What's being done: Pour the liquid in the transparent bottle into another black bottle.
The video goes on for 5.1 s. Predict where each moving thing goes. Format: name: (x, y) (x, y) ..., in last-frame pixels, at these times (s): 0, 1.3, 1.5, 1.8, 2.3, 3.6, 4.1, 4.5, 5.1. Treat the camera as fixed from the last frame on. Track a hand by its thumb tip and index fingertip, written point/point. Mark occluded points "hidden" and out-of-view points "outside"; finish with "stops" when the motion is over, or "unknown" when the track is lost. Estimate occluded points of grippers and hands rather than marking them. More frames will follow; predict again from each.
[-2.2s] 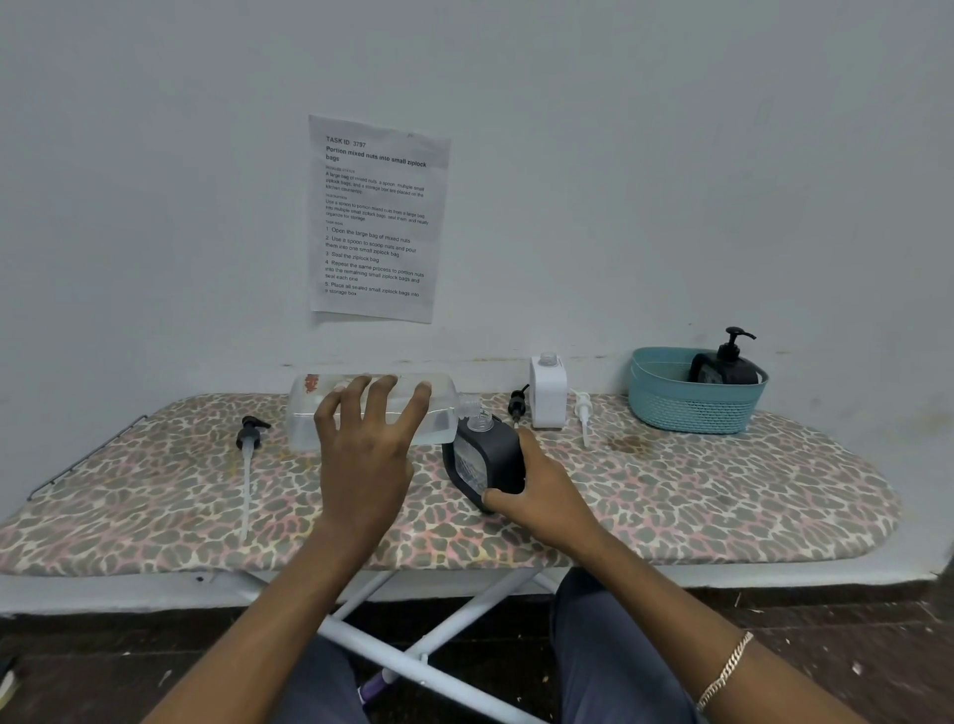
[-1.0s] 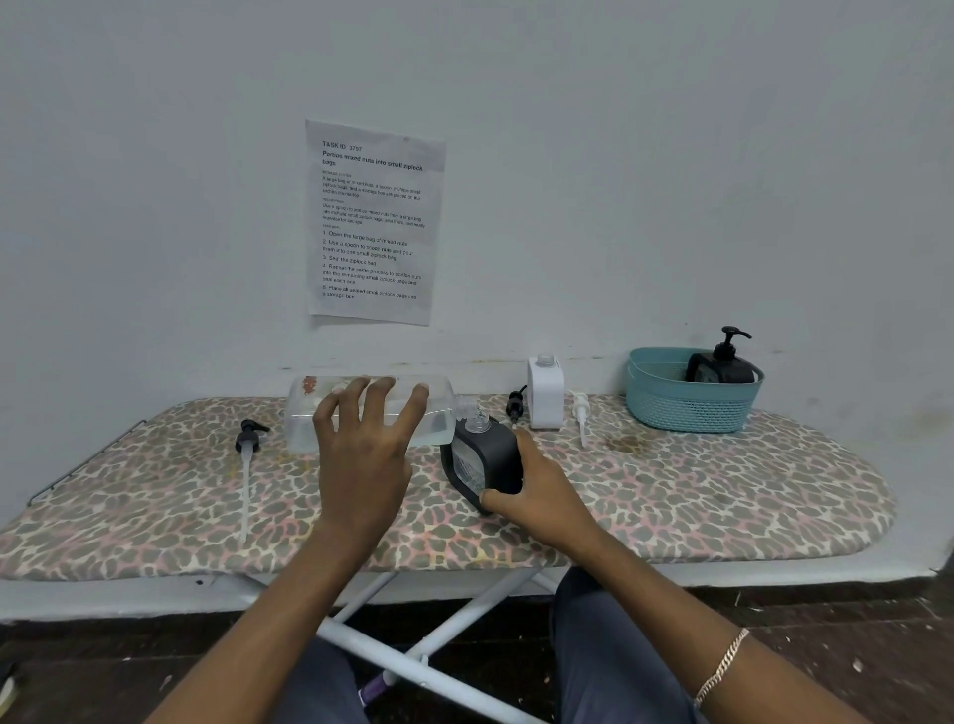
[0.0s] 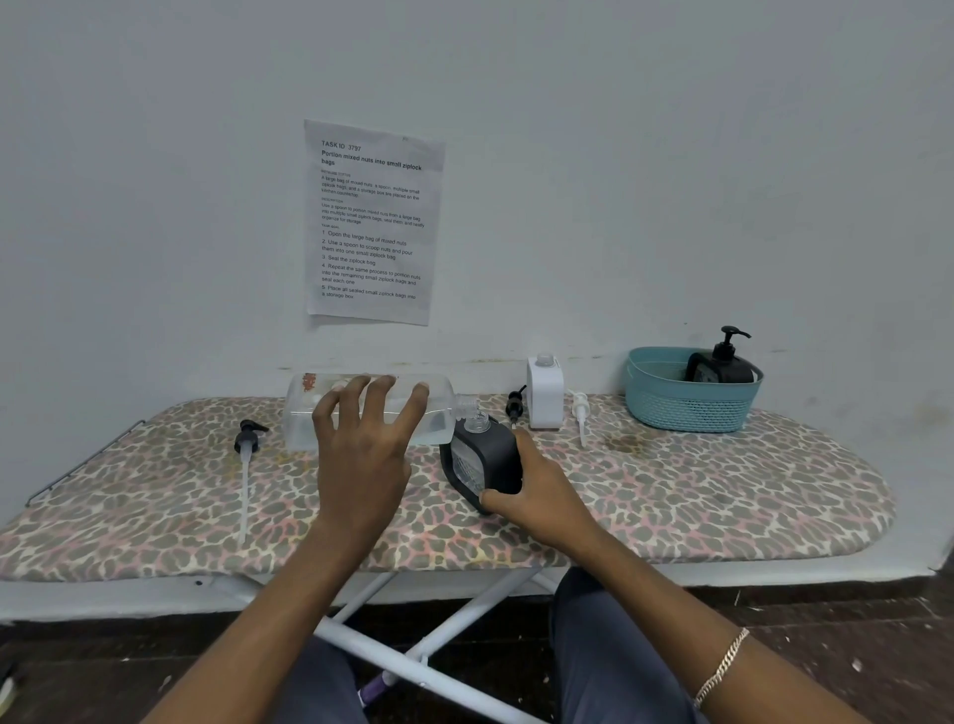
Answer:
transparent plastic bottle: (376, 411) (377, 409) (377, 408) (377, 408) (377, 407) (378, 405) (377, 408) (379, 412) (343, 382)
black square bottle without pump: (481, 463) (481, 462) (482, 462) (481, 462) (482, 462) (482, 461) (481, 461) (472, 457) (471, 436)
left hand: (360, 459)/(402, 397) (360, 454)/(403, 395) (359, 453)/(402, 394) (359, 454)/(402, 395) (359, 454)/(404, 395) (360, 453)/(404, 393) (362, 454)/(403, 393) (368, 453)/(403, 386) (363, 402)/(324, 360)
right hand: (481, 493)/(491, 433) (481, 492)/(491, 436) (482, 493)/(492, 437) (482, 494)/(492, 438) (483, 493)/(492, 436) (481, 493)/(492, 436) (480, 489)/(492, 439) (473, 474)/(485, 426) (468, 459)/(491, 423)

